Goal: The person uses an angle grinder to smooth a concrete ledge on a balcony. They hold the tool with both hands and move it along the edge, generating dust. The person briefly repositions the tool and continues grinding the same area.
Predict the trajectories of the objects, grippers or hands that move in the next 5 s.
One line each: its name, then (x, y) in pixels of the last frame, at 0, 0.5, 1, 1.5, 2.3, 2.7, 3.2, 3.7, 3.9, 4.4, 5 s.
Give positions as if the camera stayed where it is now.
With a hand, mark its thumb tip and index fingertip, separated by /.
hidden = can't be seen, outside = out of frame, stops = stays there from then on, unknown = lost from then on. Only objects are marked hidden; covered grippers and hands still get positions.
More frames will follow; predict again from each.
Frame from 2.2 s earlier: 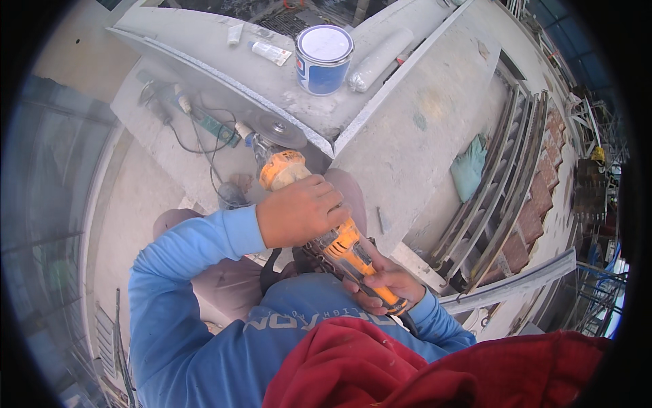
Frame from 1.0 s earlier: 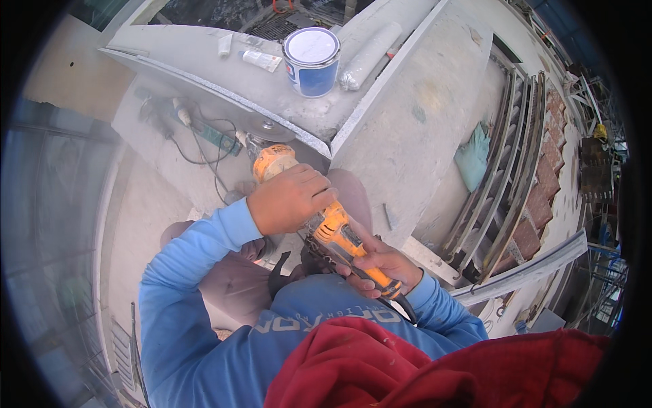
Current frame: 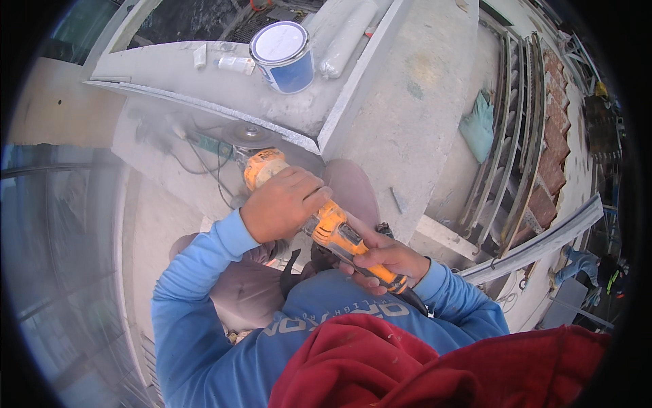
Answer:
orange angle grinder: (313, 210) (315, 211) (324, 222) (314, 212) (328, 226) (317, 214) (316, 214) (326, 226) (326, 226) (313, 206) (327, 220)
left hand: (306, 211)/(325, 194) (309, 211)/(327, 195) (316, 225)/(340, 207) (307, 210)/(327, 195) (320, 229)/(345, 211) (310, 213)/(330, 198) (306, 215)/(329, 198) (317, 231)/(339, 209) (317, 230)/(340, 208) (303, 216)/(327, 190) (313, 227)/(338, 203)
right hand: (357, 263)/(333, 216) (359, 264)/(335, 217) (374, 278)/(346, 229) (357, 265)/(335, 215) (377, 284)/(350, 234) (360, 267)/(336, 219) (357, 268)/(335, 221) (368, 283)/(344, 232) (366, 284)/(344, 235) (353, 258)/(331, 214) (367, 275)/(343, 230)

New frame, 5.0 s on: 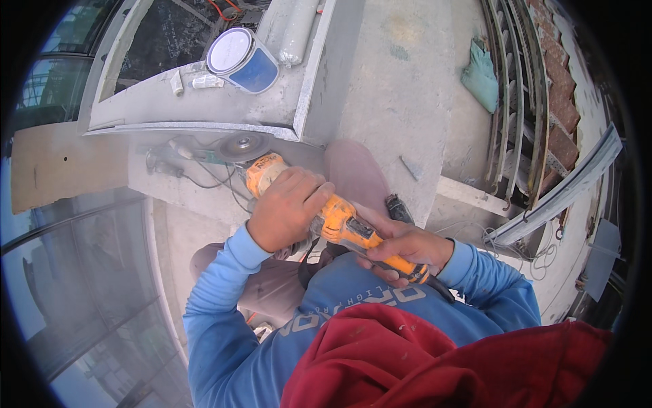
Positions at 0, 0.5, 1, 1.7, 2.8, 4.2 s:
orange angle grinder: (322, 207) (327, 213) (311, 197) (332, 217) (322, 205) (315, 200)
left hand: (313, 216)/(330, 187) (322, 222)/(338, 192) (302, 204)/(321, 180) (324, 224)/(345, 196) (313, 212)/(331, 186) (308, 208)/(327, 181)
right hand: (369, 257)/(342, 213) (378, 264)/(347, 219) (356, 244)/(334, 205) (387, 268)/(355, 219) (370, 253)/(343, 209) (363, 246)/(339, 203)

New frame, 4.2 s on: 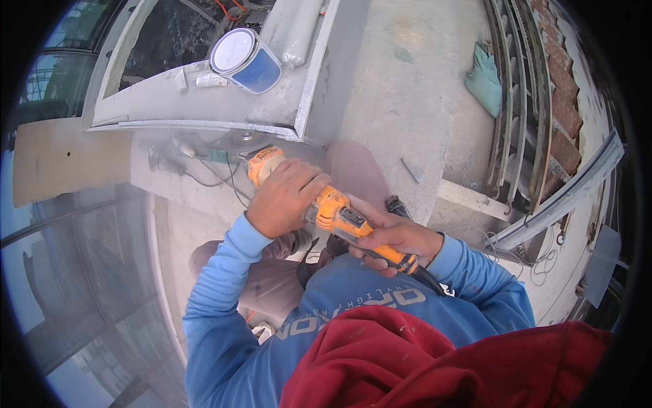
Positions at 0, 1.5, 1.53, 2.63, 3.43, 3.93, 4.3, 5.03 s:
orange angle grinder: (315, 198) (319, 206) (318, 205) (332, 212) (332, 213) (346, 222) (344, 221) (323, 206)
left hand: (307, 206)/(327, 180) (314, 210)/(333, 187) (313, 209)/(332, 186) (325, 220)/(344, 193) (324, 220)/(343, 192) (339, 223)/(360, 201) (339, 223)/(357, 200) (316, 212)/(337, 186)
right hand: (360, 244)/(338, 201) (367, 252)/(344, 208) (365, 250)/(342, 206) (380, 259)/(355, 215) (379, 260)/(357, 214) (398, 271)/(369, 224) (394, 272)/(369, 224) (367, 255)/(346, 209)

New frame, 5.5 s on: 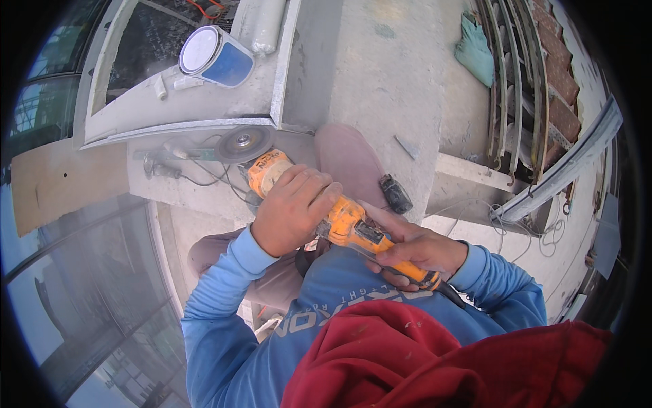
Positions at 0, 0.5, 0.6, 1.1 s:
orange angle grinder: (327, 208) (313, 196) (311, 195) (322, 204)
left hand: (322, 217)/(337, 187) (310, 206)/(324, 175) (309, 206)/(323, 174) (318, 212)/(332, 182)
right hand: (379, 262)/(354, 208) (361, 245)/(342, 197) (359, 243)/(340, 196) (374, 255)/(352, 204)

